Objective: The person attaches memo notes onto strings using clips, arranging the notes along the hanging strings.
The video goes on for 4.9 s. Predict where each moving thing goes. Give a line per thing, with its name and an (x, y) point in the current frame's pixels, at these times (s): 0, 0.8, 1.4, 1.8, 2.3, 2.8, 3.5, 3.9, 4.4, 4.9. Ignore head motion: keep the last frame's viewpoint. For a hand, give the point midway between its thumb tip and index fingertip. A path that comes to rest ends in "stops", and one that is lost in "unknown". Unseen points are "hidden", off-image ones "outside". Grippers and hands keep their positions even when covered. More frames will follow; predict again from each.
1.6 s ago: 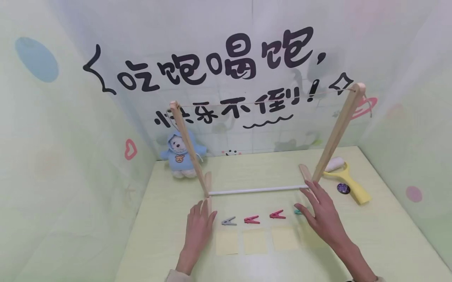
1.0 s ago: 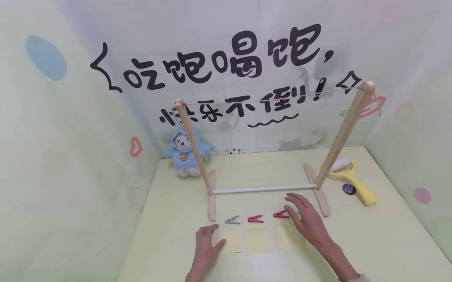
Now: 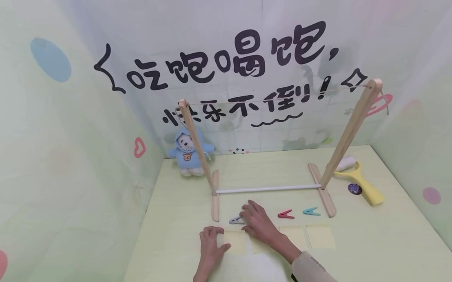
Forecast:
gray clothespin: (236, 221) (239, 216) (246, 202) (249, 183) (253, 161) (254, 121) (241, 93) (235, 96) (229, 101) (229, 103)
yellow memo note: (235, 242) (232, 238) (228, 231) (228, 210) (237, 179) (233, 146) (232, 119) stops
left hand: (228, 240) (224, 238) (221, 228) (220, 206) (226, 176) (222, 142) (220, 114) stops
right hand: (243, 224) (242, 216) (245, 203) (249, 186) (257, 163) (259, 119) (244, 89) (234, 92) (228, 97) (238, 94)

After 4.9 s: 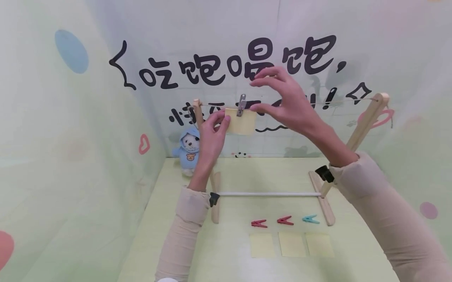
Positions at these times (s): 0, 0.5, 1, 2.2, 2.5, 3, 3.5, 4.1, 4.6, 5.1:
red clothespin: (258, 224) (258, 224) (258, 224) (258, 224) (258, 224) (258, 224) (261, 223) (262, 223) (263, 222) (267, 217)
left hand: (231, 113) (232, 121) (242, 158) (256, 240) (256, 242) (257, 244) (256, 245) (256, 243) stops
right hand: (253, 97) (298, 135) (323, 172) (305, 188) (283, 207) (268, 221) (266, 226) (268, 225) (268, 223) (268, 216)

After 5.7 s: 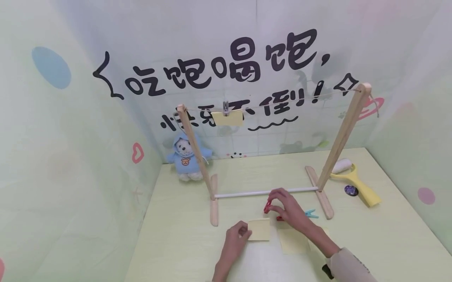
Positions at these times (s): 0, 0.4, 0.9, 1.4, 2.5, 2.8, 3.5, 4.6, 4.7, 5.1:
red clothespin: (268, 206) (278, 181) (287, 149) (281, 104) (263, 104) (262, 104) stops
yellow memo note: (259, 230) (261, 206) (263, 164) (262, 133) (262, 120) stops
left hand: (253, 233) (253, 207) (254, 166) (252, 135) (250, 121) (250, 123) (250, 124) (258, 190) (261, 205) (278, 231)
right hand: (270, 206) (282, 183) (292, 150) (286, 100) (264, 97) (262, 99) (282, 101) (325, 181) (324, 186) (319, 198)

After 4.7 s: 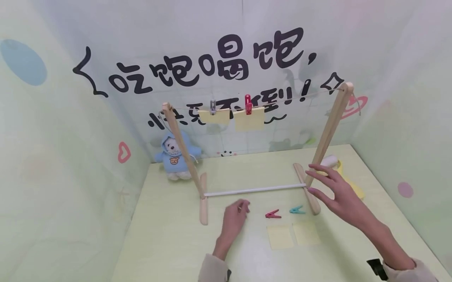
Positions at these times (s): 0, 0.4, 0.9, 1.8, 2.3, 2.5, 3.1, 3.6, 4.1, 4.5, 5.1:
red clothespin: (273, 215) (273, 215) (273, 215) (273, 215) (273, 215) (274, 214) (278, 212) (282, 202) (292, 179) (300, 138) (296, 95)
yellow memo note: (280, 237) (280, 237) (280, 237) (278, 237) (276, 234) (276, 234) (275, 234) (276, 230) (277, 207) (280, 157) (283, 122)
left hand: (250, 204) (267, 228) (272, 236) (269, 238) (267, 237) (266, 236) (267, 235) (269, 231) (270, 205) (270, 160) (274, 124)
right hand: (310, 184) (306, 196) (284, 212) (281, 216) (281, 217) (282, 216) (282, 212) (284, 201) (296, 179) (306, 138) (301, 90)

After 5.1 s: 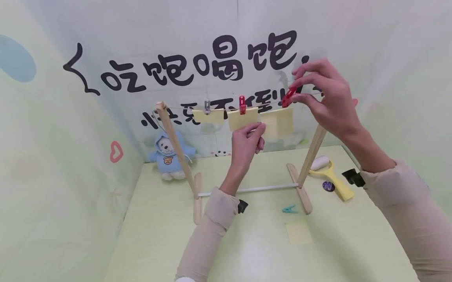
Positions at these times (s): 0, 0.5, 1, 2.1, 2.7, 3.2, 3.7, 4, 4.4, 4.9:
red clothespin: (289, 96) (283, 94) (278, 99) (275, 101) stops
left hand: (268, 125) (268, 117) (267, 116) (267, 123) (267, 173) (283, 224) (291, 230) (291, 232) (291, 234) (291, 238)
right hand: (294, 91) (286, 88) (278, 94) (311, 123) (326, 166) (318, 194) (302, 206) (298, 210) stops

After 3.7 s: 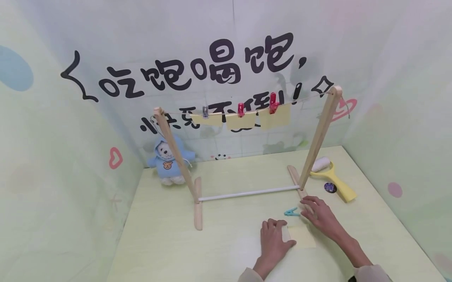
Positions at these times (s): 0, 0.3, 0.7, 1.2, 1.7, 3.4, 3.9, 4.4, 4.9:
teal clothespin: (291, 213) (291, 213) (292, 212) (292, 213) (292, 213) (305, 208) (334, 159) (334, 116) (320, 90)
yellow memo note: (302, 237) (302, 237) (301, 239) (301, 242) (302, 244) (301, 236) (297, 173) (307, 134) (310, 118)
left hand: (293, 234) (293, 235) (292, 237) (293, 241) (294, 242) (292, 230) (285, 171) (295, 134) (297, 117)
right hand: (304, 209) (300, 212) (299, 214) (300, 215) (300, 215) (310, 204) (332, 156) (336, 109) (322, 83)

